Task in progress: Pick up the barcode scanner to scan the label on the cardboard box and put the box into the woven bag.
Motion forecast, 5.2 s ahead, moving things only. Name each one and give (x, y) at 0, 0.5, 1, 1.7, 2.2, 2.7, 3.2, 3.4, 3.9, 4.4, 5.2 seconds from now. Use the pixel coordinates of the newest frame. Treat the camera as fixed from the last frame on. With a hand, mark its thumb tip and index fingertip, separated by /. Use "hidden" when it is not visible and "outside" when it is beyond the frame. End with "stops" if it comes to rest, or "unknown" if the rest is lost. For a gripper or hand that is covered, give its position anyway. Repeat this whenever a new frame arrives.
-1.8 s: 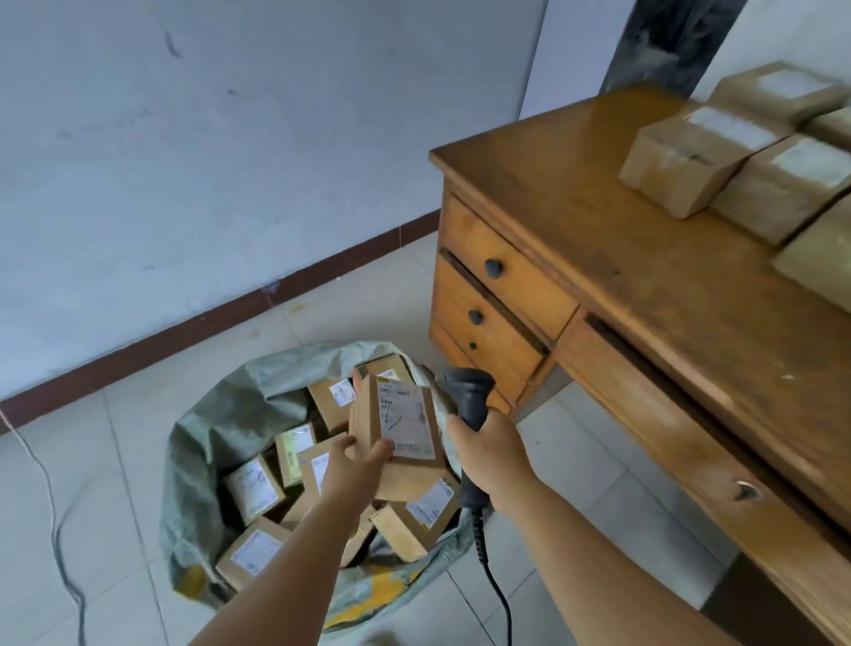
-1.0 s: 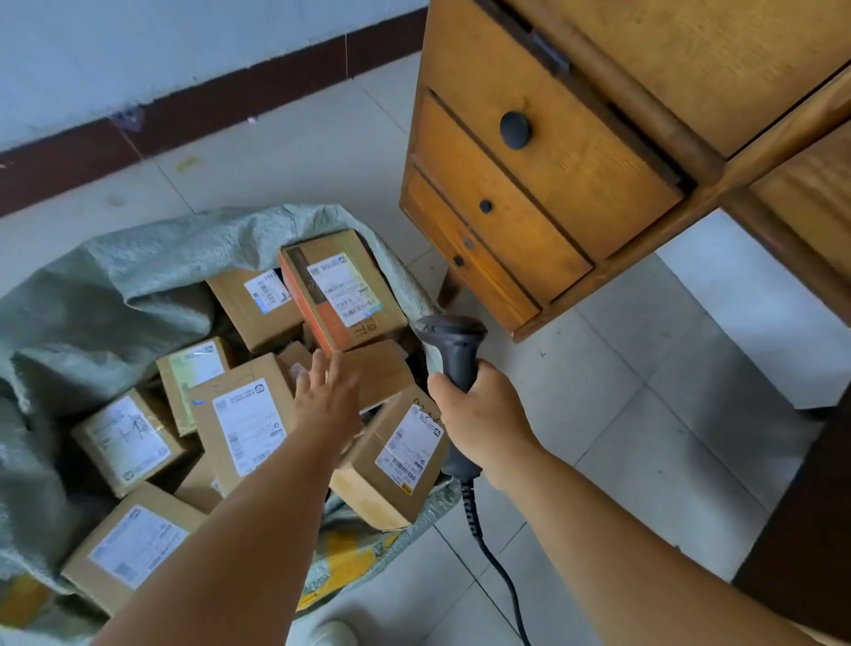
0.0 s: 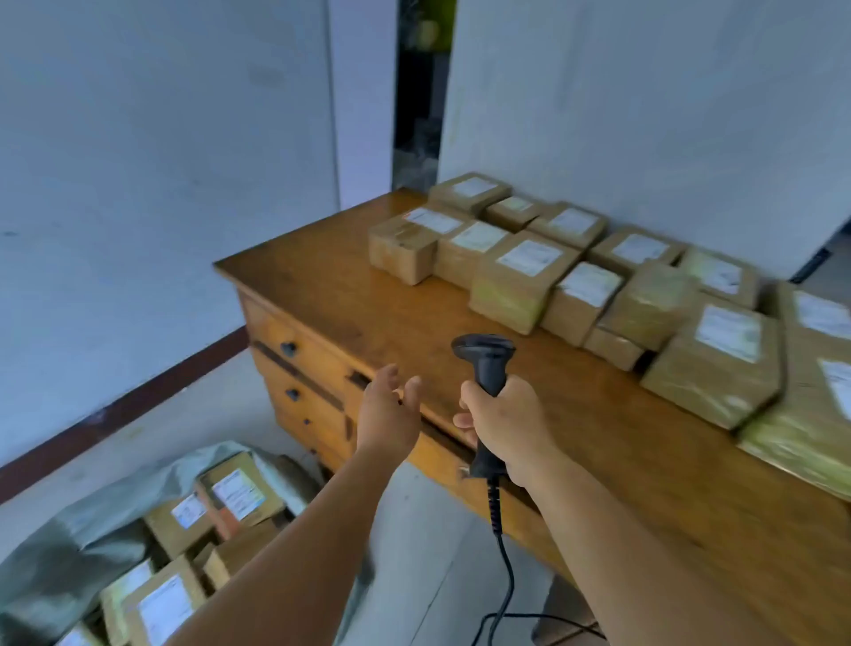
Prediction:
black corded barcode scanner: (489, 397) outside outside outside outside outside (519, 350) (297, 392) (66, 494) (156, 493) (188, 481)
cardboard box with yellow tape and handwritten number: (807, 420) (807, 420) (807, 420) (807, 420) (835, 439) outside (422, 341) (231, 377) (9, 521) (111, 529) (148, 501)
left hand: (416, 372)/(394, 359) (730, 348)/(696, 322) outside/(832, 344) (818, 389)/(793, 388) outside/(821, 406) (827, 350)/(806, 352) (375, 341)/(365, 332) (154, 377)/(161, 383) outside (76, 527)/(93, 550) (146, 506)/(131, 503)
right hand: (468, 389)/(468, 403) (848, 375)/(845, 393) outside outside outside outside (492, 344)/(518, 360) (279, 396)/(292, 406) (50, 505)/(51, 507) (145, 500)/(149, 500) (174, 485)/(179, 486)

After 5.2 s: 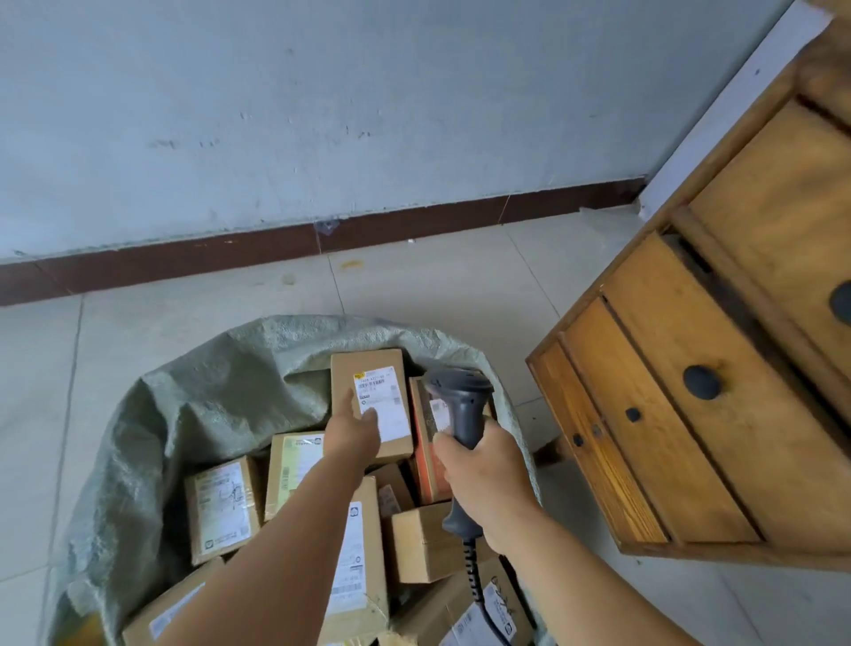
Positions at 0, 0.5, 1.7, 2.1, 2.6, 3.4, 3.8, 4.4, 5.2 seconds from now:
left hand: (366, 409)/(346, 385) outside/(777, 292) unknown

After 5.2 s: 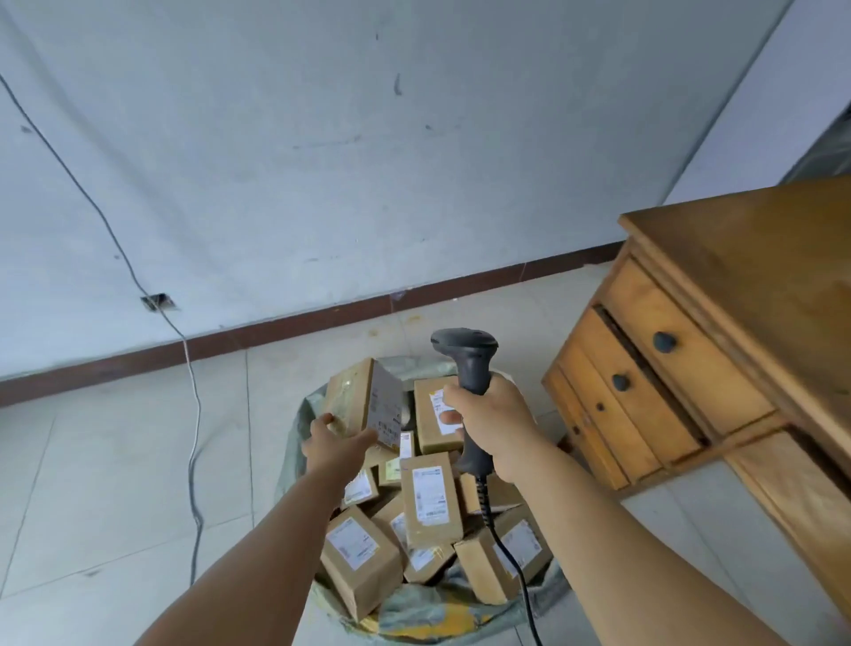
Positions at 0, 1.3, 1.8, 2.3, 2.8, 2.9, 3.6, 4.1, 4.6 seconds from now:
black corded barcode scanner: (473, 393) (513, 406) outside hidden hidden hidden hidden hidden hidden
small tape-wrapped cardboard box: (364, 404) (385, 472) stops
left hand: (375, 433)/(331, 415) (455, 395)/(433, 387) (767, 385)/(705, 356) outside outside outside outside outside outside
right hand: (448, 392)/(450, 391) (496, 400)/(500, 404) outside unknown

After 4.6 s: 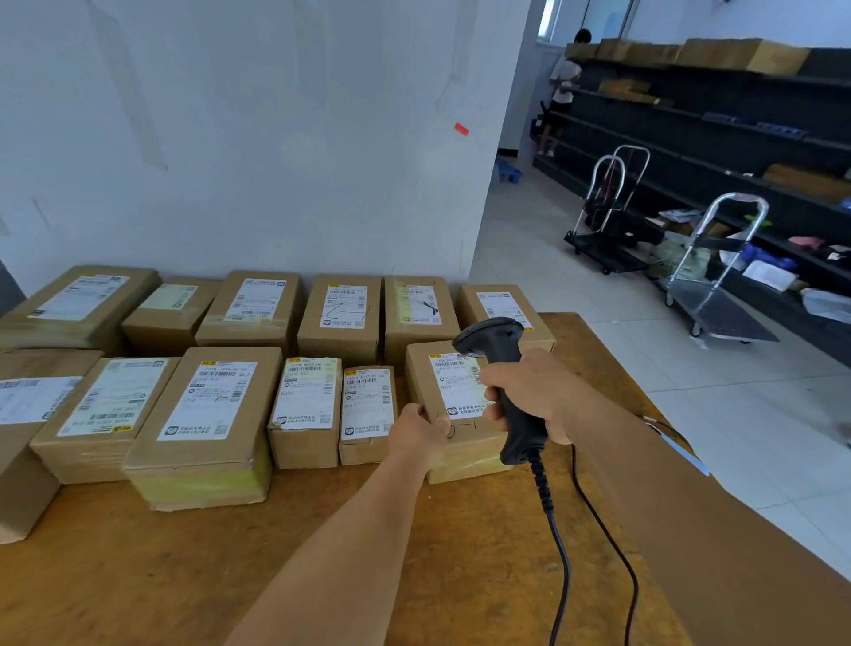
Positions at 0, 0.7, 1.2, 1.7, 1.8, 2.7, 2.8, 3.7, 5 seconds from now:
black corded barcode scanner: (509, 384) (538, 420) (551, 540) outside hidden hidden outside outside outside
medium cardboard box with yellow tape and white label: (459, 408) (475, 411) (416, 498) outside hidden hidden outside outside hidden
left hand: (443, 416)/(424, 405) (451, 414)/(432, 415) (392, 569)/(356, 543) unknown
right hand: (483, 382)/(482, 384) (520, 414)/(539, 423) (515, 531)/(551, 550) outside unknown

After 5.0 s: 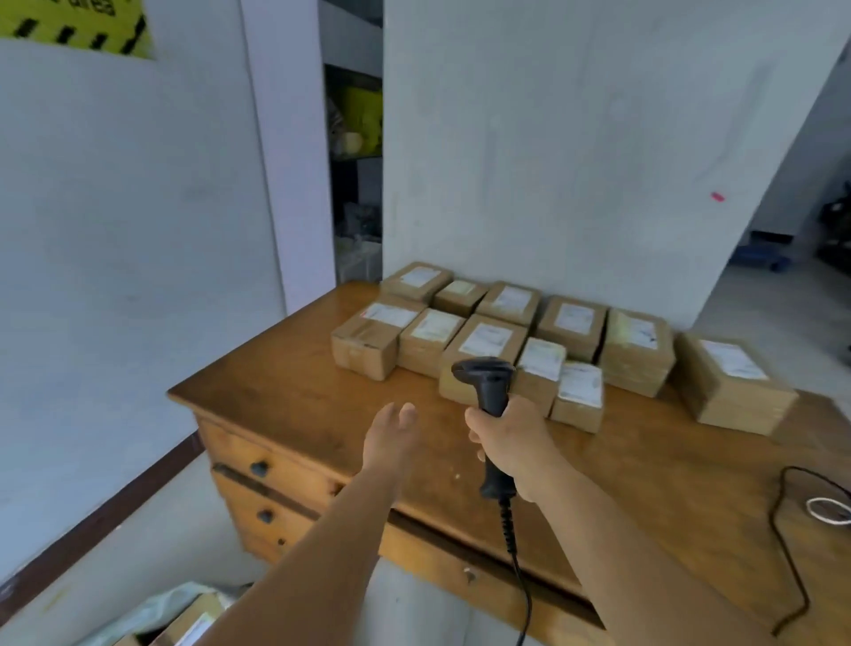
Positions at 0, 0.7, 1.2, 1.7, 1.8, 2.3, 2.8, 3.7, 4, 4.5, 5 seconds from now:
black corded barcode scanner: (495, 420) (557, 334) (530, 318) (525, 315) (530, 324) (532, 368) (536, 441) outside outside outside outside
large cardboard box with yellow-taped end: (480, 357) (480, 357) (493, 364) (492, 363) (493, 364) (492, 362) (478, 437) outside outside outside outside
left hand: (403, 404)/(390, 402) (475, 346)/(455, 348) (471, 359)/(465, 374) (472, 358)/(463, 366) (472, 358)/(462, 365) (467, 354)/(465, 371) (452, 443)/(445, 449) outside outside outside outside
right hand: (470, 411)/(475, 422) (538, 327)/(537, 333) (509, 309)/(510, 313) (508, 311)/(510, 317) (516, 323)/(521, 327) (520, 363)/(526, 369) (518, 433)/(527, 441) outside outside outside outside

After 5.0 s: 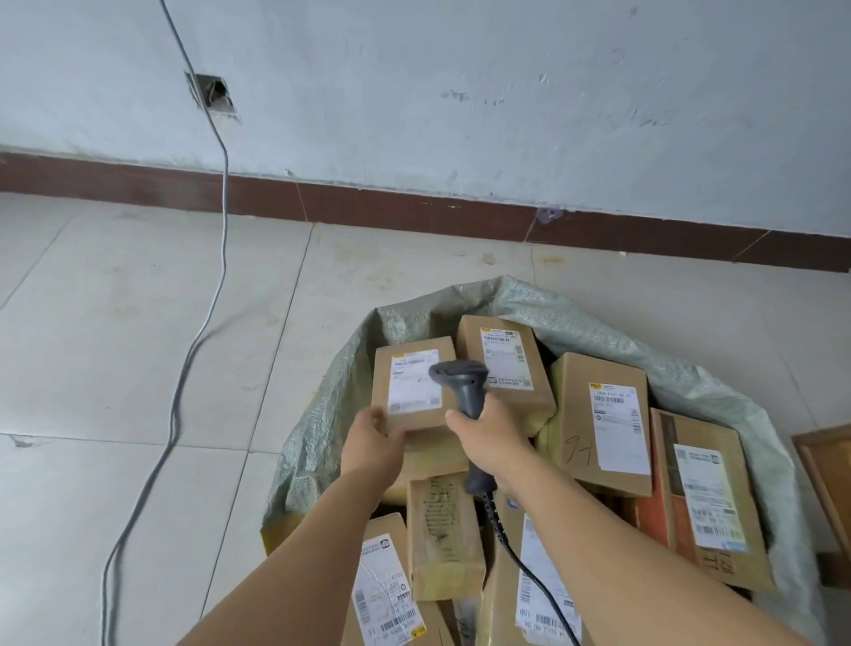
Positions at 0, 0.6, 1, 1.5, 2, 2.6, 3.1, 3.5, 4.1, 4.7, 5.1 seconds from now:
black corded barcode scanner: (471, 420) outside hidden hidden hidden hidden hidden hidden hidden hidden hidden
large cardboard box with yellow-taped end: (416, 410) (430, 390) stops
left hand: (400, 425)/(382, 407) (708, 359)/(604, 322) unknown
right hand: (450, 409)/(457, 412) outside unknown

